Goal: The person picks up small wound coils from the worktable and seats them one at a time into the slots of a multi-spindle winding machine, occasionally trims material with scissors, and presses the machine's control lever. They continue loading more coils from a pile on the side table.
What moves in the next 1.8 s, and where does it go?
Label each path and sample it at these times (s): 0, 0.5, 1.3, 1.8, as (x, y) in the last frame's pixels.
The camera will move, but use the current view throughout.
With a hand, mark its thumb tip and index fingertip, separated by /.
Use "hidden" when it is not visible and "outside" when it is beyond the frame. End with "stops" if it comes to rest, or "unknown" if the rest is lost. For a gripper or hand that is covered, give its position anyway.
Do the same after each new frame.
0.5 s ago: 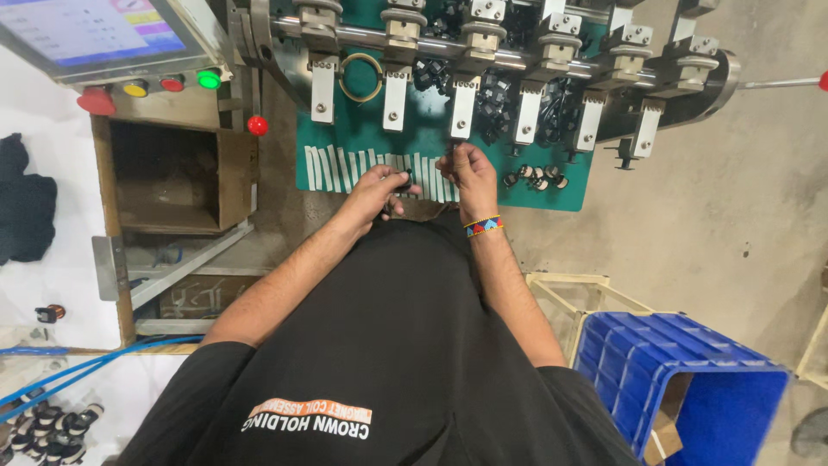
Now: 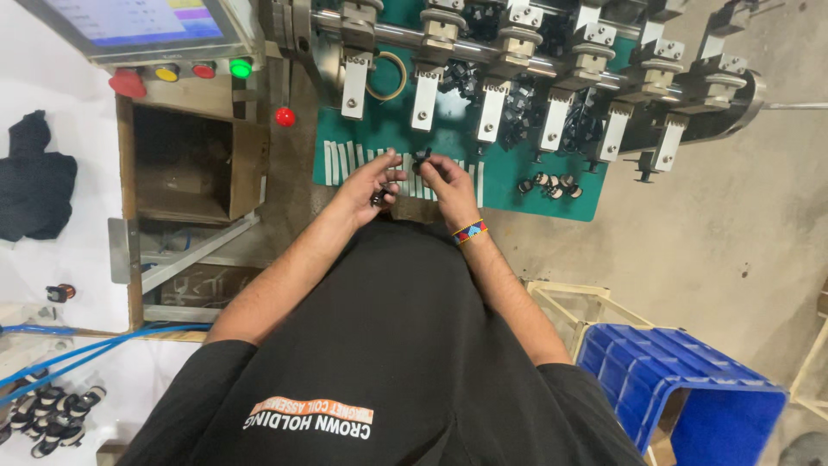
small black coil bobbin: (422, 158) (422, 136) stops
small black coil bobbin: (380, 198) (385, 193) (359, 154) (361, 125)
left hand: (393, 159)/(404, 166) (382, 185)/(390, 178) (340, 158)/(356, 164) (346, 171)/(356, 177)
right hand: (424, 167)/(421, 160) (428, 140)/(420, 141) (367, 151)/(368, 143) (363, 130)/(358, 132)

